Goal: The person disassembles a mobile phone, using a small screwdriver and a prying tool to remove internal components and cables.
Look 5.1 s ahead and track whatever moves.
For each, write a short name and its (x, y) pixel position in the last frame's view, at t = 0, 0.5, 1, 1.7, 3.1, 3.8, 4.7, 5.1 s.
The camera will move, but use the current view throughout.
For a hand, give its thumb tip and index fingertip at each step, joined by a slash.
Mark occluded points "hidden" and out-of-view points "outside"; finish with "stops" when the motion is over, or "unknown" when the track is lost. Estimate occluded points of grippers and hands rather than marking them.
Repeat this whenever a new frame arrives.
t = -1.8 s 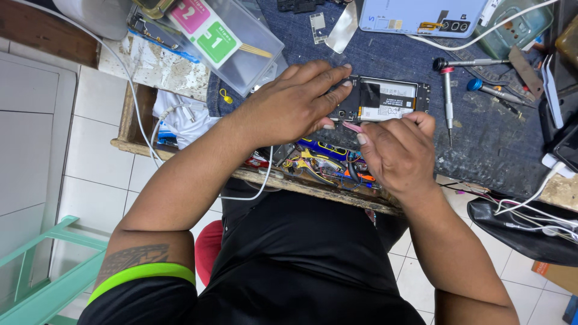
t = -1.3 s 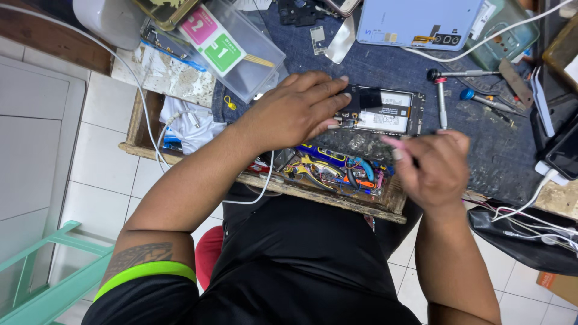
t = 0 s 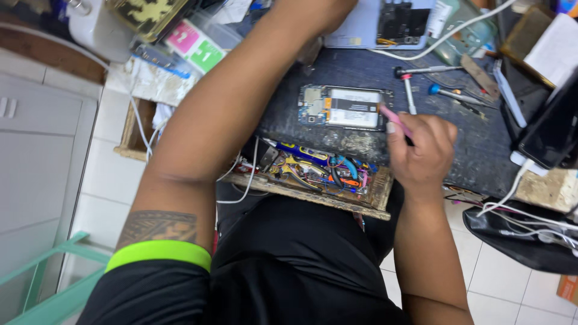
pink tweezers: (396, 120) (426, 123) (455, 122) (450, 122) stops
orange and black flex cable: (352, 106) (352, 106) (352, 106) hidden (325, 107) (336, 109) stops
right hand: (391, 123)/(401, 119) (423, 125)/(433, 118) (457, 131)/(465, 123) (327, 108)/(324, 101) (327, 92)/(323, 92) (346, 89)/(339, 88) (314, 102)/(306, 102) (336, 84)/(328, 84)

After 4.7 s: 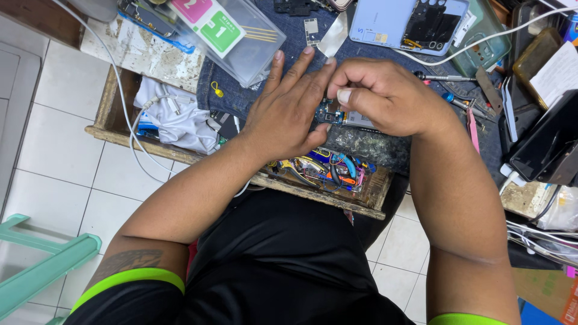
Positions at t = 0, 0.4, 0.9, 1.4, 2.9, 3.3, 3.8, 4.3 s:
orange and black flex cable: (362, 104) (362, 104) (356, 102) (349, 101) (431, 103) (433, 104) (436, 103) (388, 108)
left hand: (323, 129)/(327, 66) (323, 130)/(326, 58) (326, 127)/(332, 62) (325, 126)/(332, 61) (324, 125)/(326, 90) stops
right hand: (344, 96)/(334, 94) (366, 77)/(357, 76) (353, 99)/(349, 93) (349, 97)/(345, 91) (432, 111)/(432, 94) (434, 110)/(437, 92) (434, 113)/(441, 94) (534, 109)/(547, 104)

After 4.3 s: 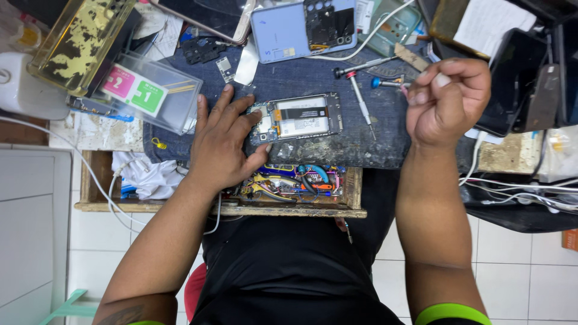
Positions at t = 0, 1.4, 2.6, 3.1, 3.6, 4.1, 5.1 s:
red-capped silver screwdriver: (360, 100) (354, 84) (338, 80) (342, 75) (339, 83) (347, 77) (375, 69)
left hand: (267, 148)/(258, 117) (316, 145)/(318, 93) (312, 145)/(317, 94) (314, 144)/(316, 94) (313, 144)/(316, 94) (312, 144)/(317, 95) (323, 98)/(326, 94)
right hand: (441, 80)/(448, 72) (343, 91)/(361, 62) (321, 90)/(340, 55) (324, 87)/(348, 48) (329, 92)/(344, 52) (328, 89)/(355, 50) (358, 80)/(400, 41)

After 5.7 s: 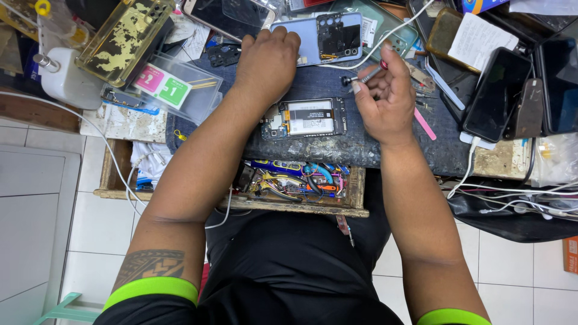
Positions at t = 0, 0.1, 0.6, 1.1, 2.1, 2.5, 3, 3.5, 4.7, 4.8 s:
red-capped silver screwdriver: (371, 75) (370, 74) (362, 80) (361, 76) (365, 76) (369, 71) (372, 71) (391, 71) (366, 80) (365, 80)
left hand: (290, 53)/(289, 48) (287, 51)/(286, 46) (288, 51)/(290, 49) (336, 99)/(336, 91) (342, 99)/(341, 85) (333, 99)/(338, 94) (338, 98)/(337, 94) (340, 87)/(338, 86) (272, 39)/(268, 28) (273, 41)/(271, 32)
right hand: (355, 85)/(384, 48) (353, 85)/(381, 49) (353, 87)/(369, 56) (349, 82)/(368, 48) (356, 85)/(376, 47) (354, 85)/(384, 41) (359, 82)/(391, 46) (376, 78)/(416, 47) (351, 91)/(375, 54) (350, 92)/(375, 54)

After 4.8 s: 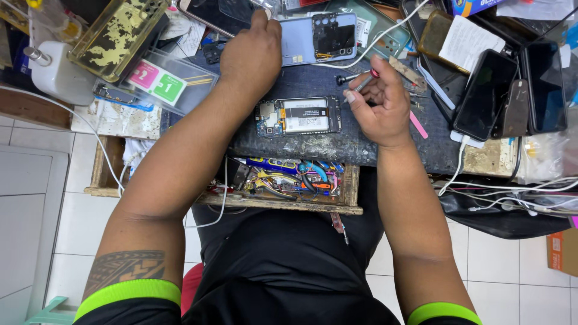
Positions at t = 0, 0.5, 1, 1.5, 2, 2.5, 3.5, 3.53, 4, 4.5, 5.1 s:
red-capped silver screwdriver: (364, 83) (356, 90) (351, 93) (351, 87) (352, 90) (365, 83) (370, 89) (366, 91) (358, 95) (352, 104) (345, 113)
left hand: (272, 44)/(270, 34) (338, 103)/(342, 96) (345, 106)/(344, 101) (342, 107)/(346, 95) (346, 111)/(340, 100) (337, 105)/(339, 96) (329, 98)/(330, 93) (326, 94)/(326, 87) (277, 57)/(277, 54) (325, 108)/(336, 95) (336, 133)/(333, 125)
right hand: (349, 95)/(374, 58) (339, 98)/(363, 67) (335, 97)/(354, 73) (340, 99)/(356, 68) (339, 99)/(359, 67) (350, 95)/(374, 57) (355, 100)/(381, 64) (352, 103)/(377, 66) (345, 106)/(367, 72) (333, 112)/(347, 91) (338, 123)/(351, 95)

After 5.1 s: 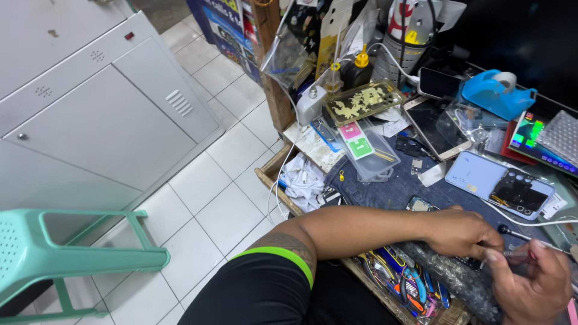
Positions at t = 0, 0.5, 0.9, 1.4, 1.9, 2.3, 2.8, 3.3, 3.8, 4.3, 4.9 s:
red-capped silver screwdriver: (517, 255) (522, 255) (522, 253) (532, 249) (533, 251) (542, 266) (542, 249) (563, 247) (550, 251) (548, 247) (546, 253)
left hand: (494, 264)/(492, 255) (491, 265)/(494, 254) (490, 265)/(497, 253) (482, 257)/(491, 250) (484, 253)/(494, 248) (483, 262)/(491, 256) (484, 248)/(486, 237) (438, 161)/(439, 159) (501, 218)/(504, 215) (506, 239)/(509, 236) (514, 265)/(523, 252)
right hand: (500, 257)/(537, 244) (503, 256)/(544, 244) (504, 257)/(546, 243) (505, 253)/(553, 241) (519, 259)/(556, 246) (525, 252)/(534, 241) (531, 249)/(544, 238) (545, 244)/outside (539, 249)/outside (531, 243)/(575, 234) (529, 252)/(566, 240)

